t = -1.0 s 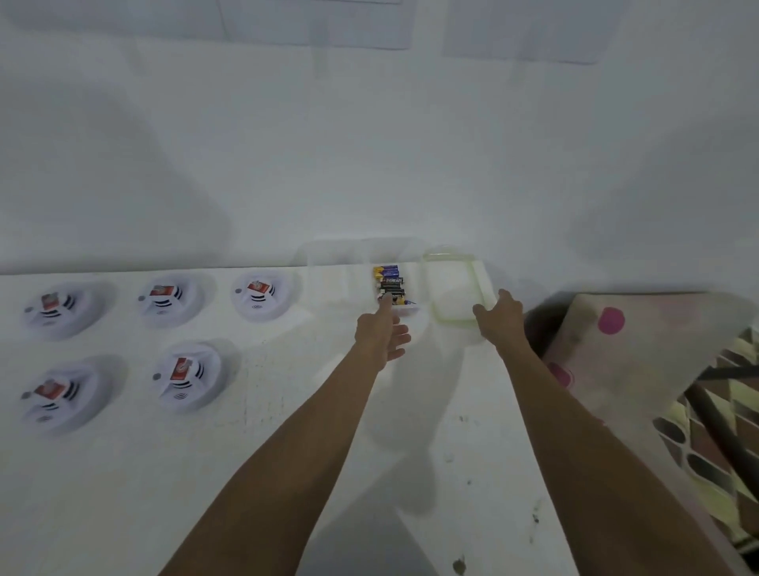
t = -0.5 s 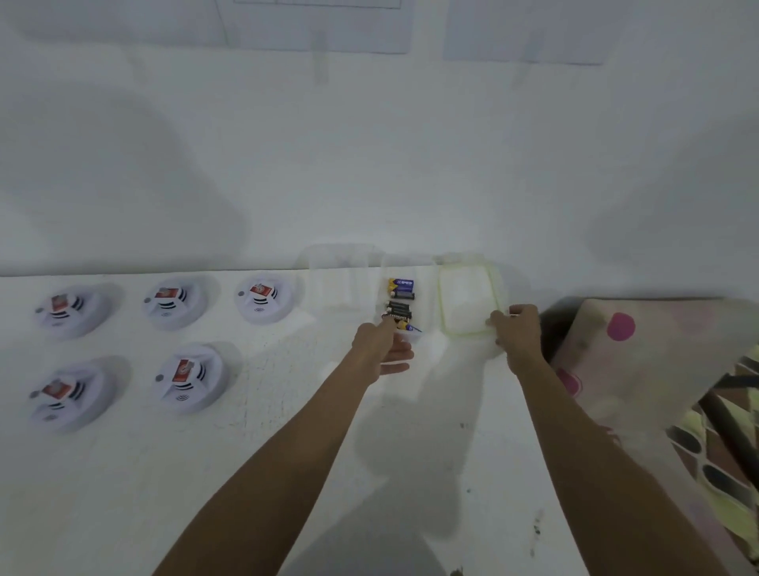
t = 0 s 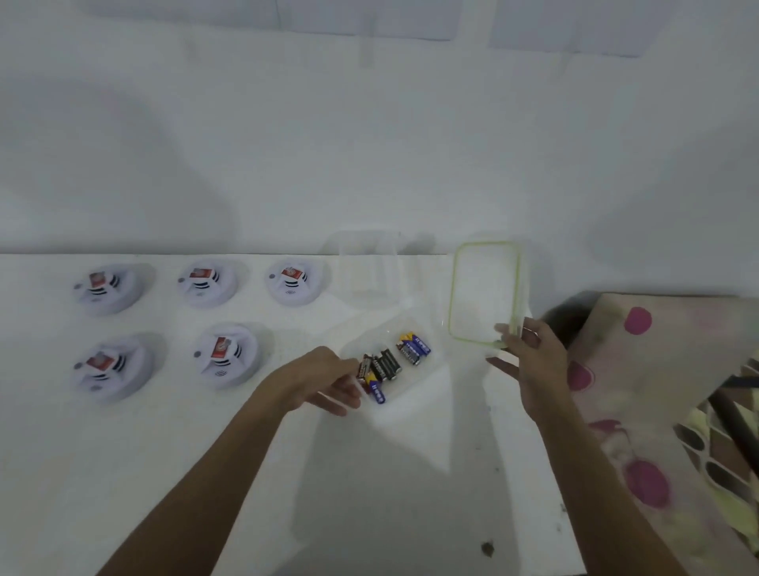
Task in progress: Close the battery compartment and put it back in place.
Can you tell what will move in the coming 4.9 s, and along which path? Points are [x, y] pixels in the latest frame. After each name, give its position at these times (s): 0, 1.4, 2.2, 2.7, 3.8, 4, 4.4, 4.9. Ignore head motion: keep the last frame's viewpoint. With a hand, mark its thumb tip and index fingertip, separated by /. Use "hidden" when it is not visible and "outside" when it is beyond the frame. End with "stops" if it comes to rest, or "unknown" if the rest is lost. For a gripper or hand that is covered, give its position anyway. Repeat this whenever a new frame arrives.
clear plastic box of batteries: [393, 362] [268, 425] [275, 421] [277, 421] [270, 437] [270, 437] [268, 438] [306, 417]
translucent lid with yellow-green rim: [486, 293] [269, 413] [276, 410] [277, 409] [270, 430] [270, 430] [268, 431] [306, 411]
left hand: [356, 370]/[353, 388] [208, 406]/[220, 399] [221, 404]/[221, 401] [236, 423]/[225, 400] [233, 412]/[234, 403] [233, 411]/[237, 402] [229, 416]/[234, 403] [278, 421]/[277, 380]
right hand: [504, 336]/[509, 325] [317, 462]/[308, 435] [321, 416]/[333, 405] [322, 407]/[340, 370] [306, 418]/[313, 423] [308, 418]/[309, 424] [308, 418]/[311, 421] [347, 405]/[343, 400]

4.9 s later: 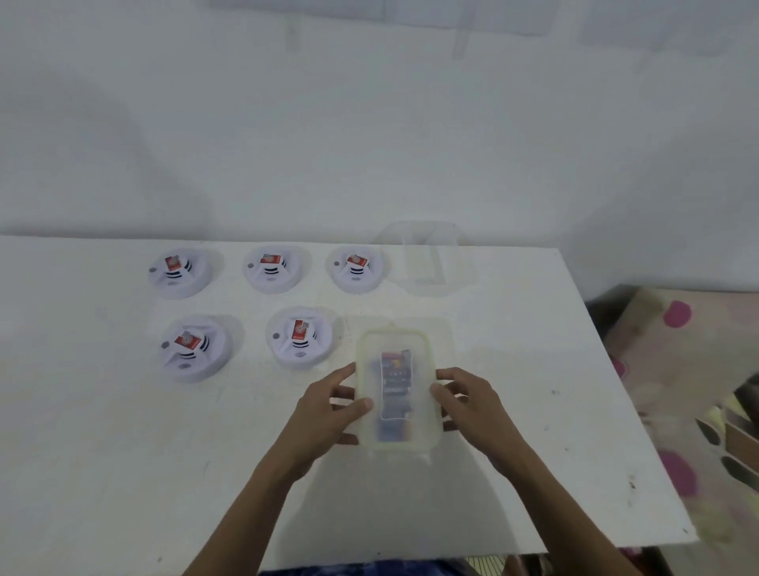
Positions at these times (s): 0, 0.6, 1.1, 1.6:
clear plastic box of batteries: [396, 394] [406, 339] [431, 276] [430, 253]
translucent lid with yellow-green rim: [396, 388] [406, 333] [431, 269] [430, 246]
empty clear plastic box: [427, 257] [439, 260] [486, 259] [487, 253]
left hand: [374, 397]/[367, 359] [379, 337]/[372, 311] [403, 270]/[398, 253] [403, 245]/[396, 234]
right hand: [435, 384]/[427, 379] [475, 289]/[471, 294] [514, 286]/[509, 294] [505, 280]/[498, 280]

